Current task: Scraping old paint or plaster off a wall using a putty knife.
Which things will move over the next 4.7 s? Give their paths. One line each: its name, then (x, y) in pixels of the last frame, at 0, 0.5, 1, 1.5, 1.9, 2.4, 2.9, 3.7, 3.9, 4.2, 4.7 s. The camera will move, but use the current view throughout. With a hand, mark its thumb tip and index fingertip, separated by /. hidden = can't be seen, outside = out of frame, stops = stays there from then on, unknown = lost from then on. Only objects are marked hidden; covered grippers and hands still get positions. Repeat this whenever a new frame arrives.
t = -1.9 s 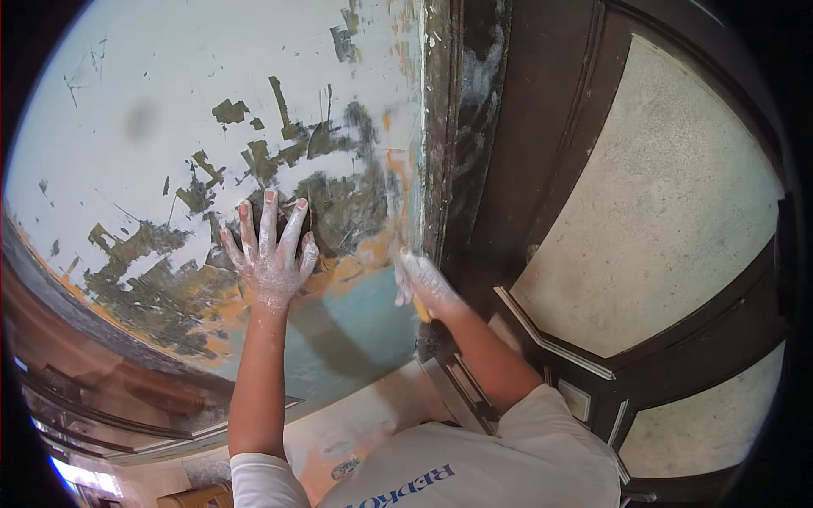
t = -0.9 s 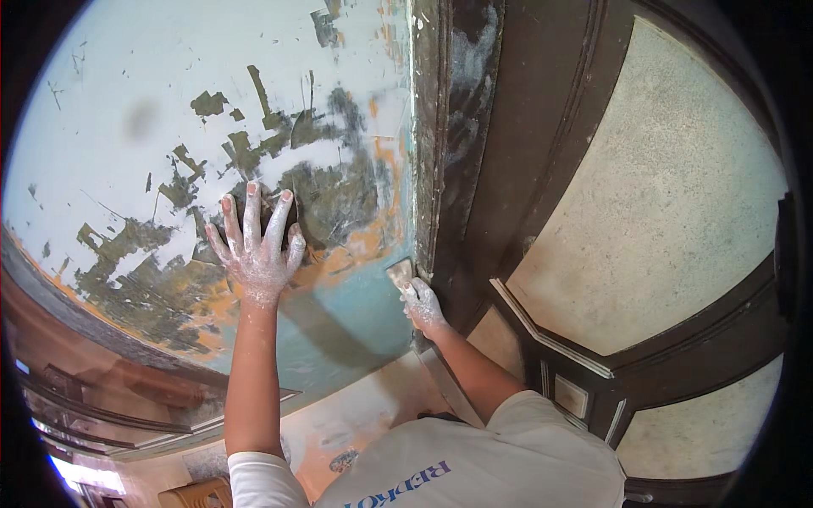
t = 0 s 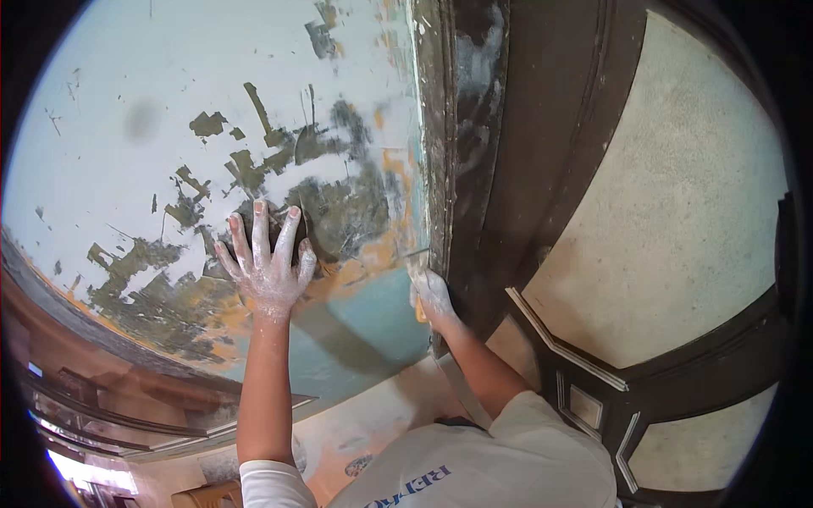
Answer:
putty knife with yellow handle: (419, 282) (400, 263) (414, 268) (403, 234) (401, 203) (402, 215) (400, 191) (402, 184) (396, 159) (385, 134) (267, 282)
right hand: (418, 272)/(415, 289) (403, 253)/(395, 275) (411, 275)/(406, 280) (401, 234)/(401, 252) (400, 204)/(395, 228) (399, 208)/(397, 234) (400, 188)/(397, 217) (395, 174)/(393, 200) (396, 152)/(392, 179) (375, 134)/(371, 160) (271, 290)/(270, 280)

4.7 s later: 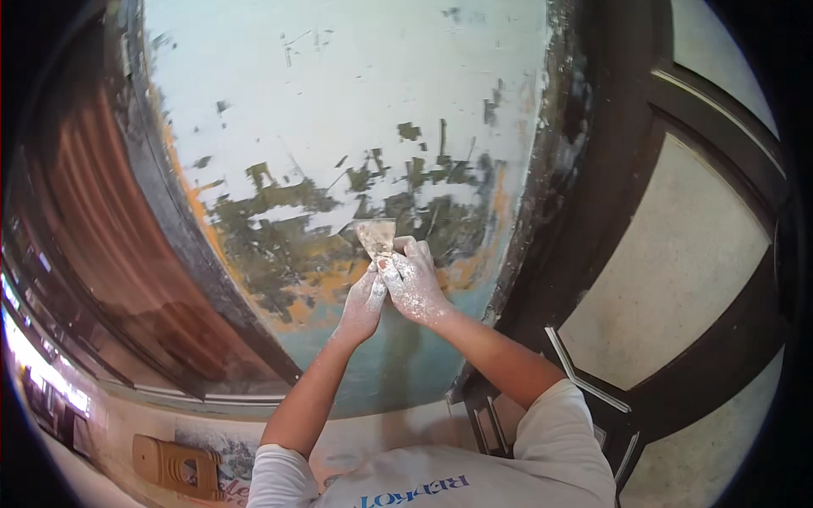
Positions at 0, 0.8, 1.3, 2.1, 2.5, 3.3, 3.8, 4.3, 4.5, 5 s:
putty knife with yellow handle: (381, 258) (282, 256) (286, 255) (282, 268) (283, 264) (295, 262) (304, 270) (308, 271) (301, 258) (285, 283)
left hand: (383, 277)/(387, 267) (285, 266)/(294, 270) (282, 262)/(301, 277) (291, 275)/(292, 282) (296, 274)/(296, 284) (294, 273)/(312, 283) (304, 281)/(321, 291) (306, 278)/(323, 288) (303, 272)/(320, 283) (283, 291)/(300, 302)
right hand: (385, 264)/(384, 258) (388, 174)/(356, 155) (359, 90)/(339, 50) (342, 91)/(323, 51) unknown

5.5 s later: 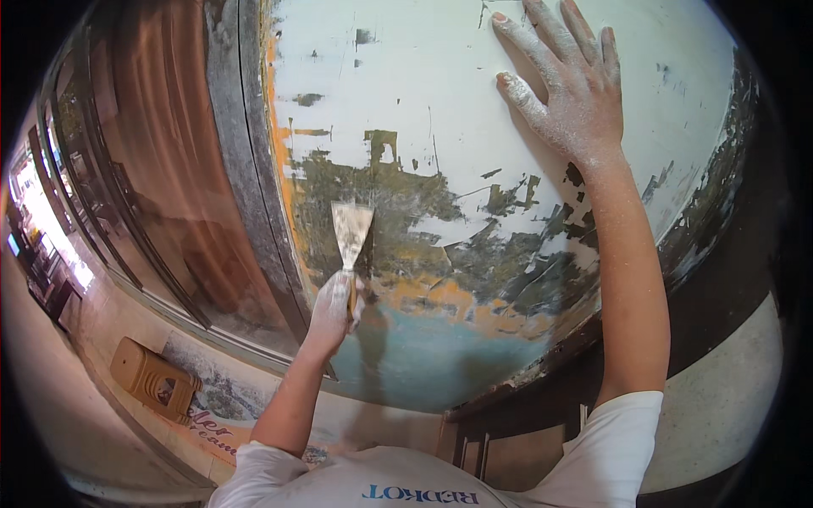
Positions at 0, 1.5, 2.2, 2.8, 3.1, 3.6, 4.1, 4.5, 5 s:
putty knife with yellow handle: (348, 265) (304, 227) (299, 232) (301, 226) (305, 227) (296, 207) (295, 159) (338, 234) (392, 290)
left hand: (344, 276)/(360, 290) (298, 238)/(317, 253) (294, 240)/(311, 257) (294, 228)/(313, 247) (298, 229)/(316, 247) (292, 211)/(310, 231) (288, 167)/(311, 189) (336, 242)/(350, 259) (388, 300)/(391, 312)

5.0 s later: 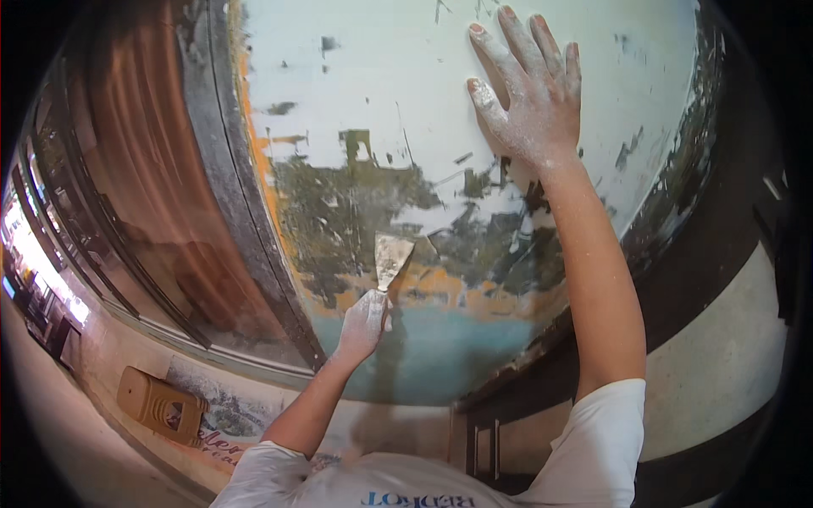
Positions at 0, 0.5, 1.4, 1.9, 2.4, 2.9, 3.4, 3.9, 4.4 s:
putty knife with yellow handle: (384, 286) (347, 257) (358, 242) (378, 302) (413, 273) (420, 288) (492, 299) (438, 277) (433, 282)
left hand: (381, 295)/(385, 307) (342, 268)/(335, 273) (355, 252)/(330, 252) (373, 309)/(370, 318) (410, 283)/(406, 295) (409, 296)/(424, 316) (432, 306)/(415, 301) (370, 217)/(398, 192) (368, 218)/(398, 194)
right hand: (469, 90)/(474, 34) (478, 141)/(476, 95) (475, 150)/(473, 106) (502, 155)/(498, 112) (504, 164)/(503, 123) (486, 270)/(483, 240) (465, 312)/(459, 312) (434, 285)/(423, 292) (429, 288)/(415, 295)

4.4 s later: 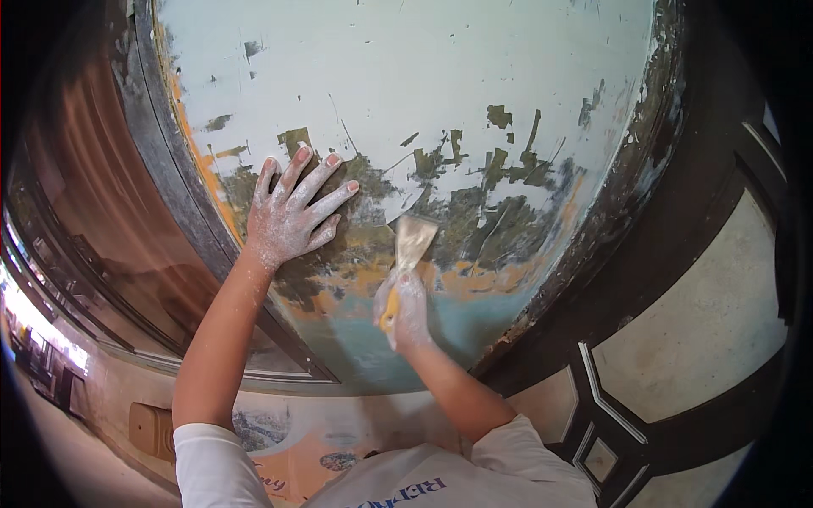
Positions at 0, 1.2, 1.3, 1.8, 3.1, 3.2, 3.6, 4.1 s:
putty knife with yellow handle: (404, 268) (416, 250) (410, 254) (444, 226) (401, 244) (449, 229) (442, 248) (468, 240)
right hand: (400, 276)/(388, 285) (415, 254)/(404, 264) (403, 262)/(393, 272) (430, 236)/(418, 247) (415, 240)/(406, 253) (437, 237)/(426, 249) (443, 250)/(431, 261) (454, 246)/(442, 255)

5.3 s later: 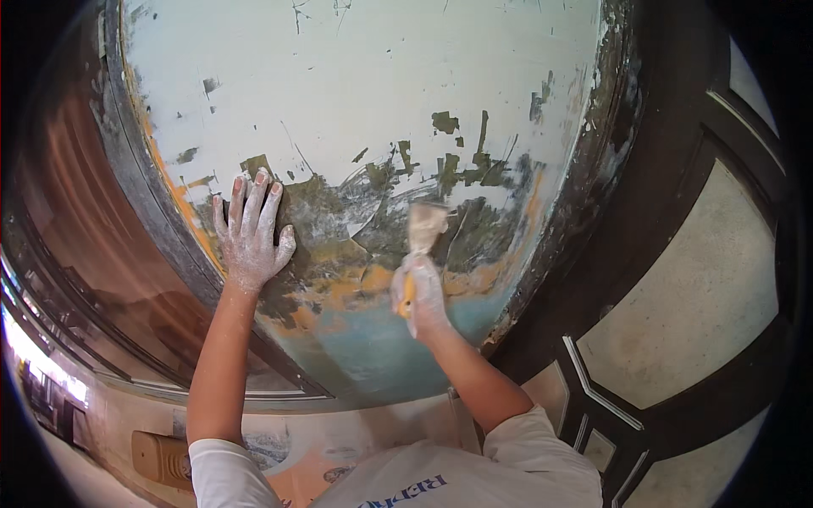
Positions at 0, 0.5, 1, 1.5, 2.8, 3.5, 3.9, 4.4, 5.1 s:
putty knife with yellow handle: (418, 257) (437, 249) (428, 257) (418, 262) (379, 286) (369, 290) (401, 269) (393, 280) (387, 281)
left hand: (281, 226)/(275, 185) (281, 227)/(274, 187) (281, 228)/(273, 188) (280, 228)/(273, 189) (295, 223)/(288, 185) (297, 224)/(291, 187) unknown
right hand: (418, 259)/(407, 270) (424, 258)/(410, 268) (415, 265)/(405, 275) (405, 269)/(396, 281) (370, 295)/(372, 304) (377, 281)/(376, 293) (370, 282)/(373, 294) (373, 289)/(374, 298) (371, 289)/(373, 299)

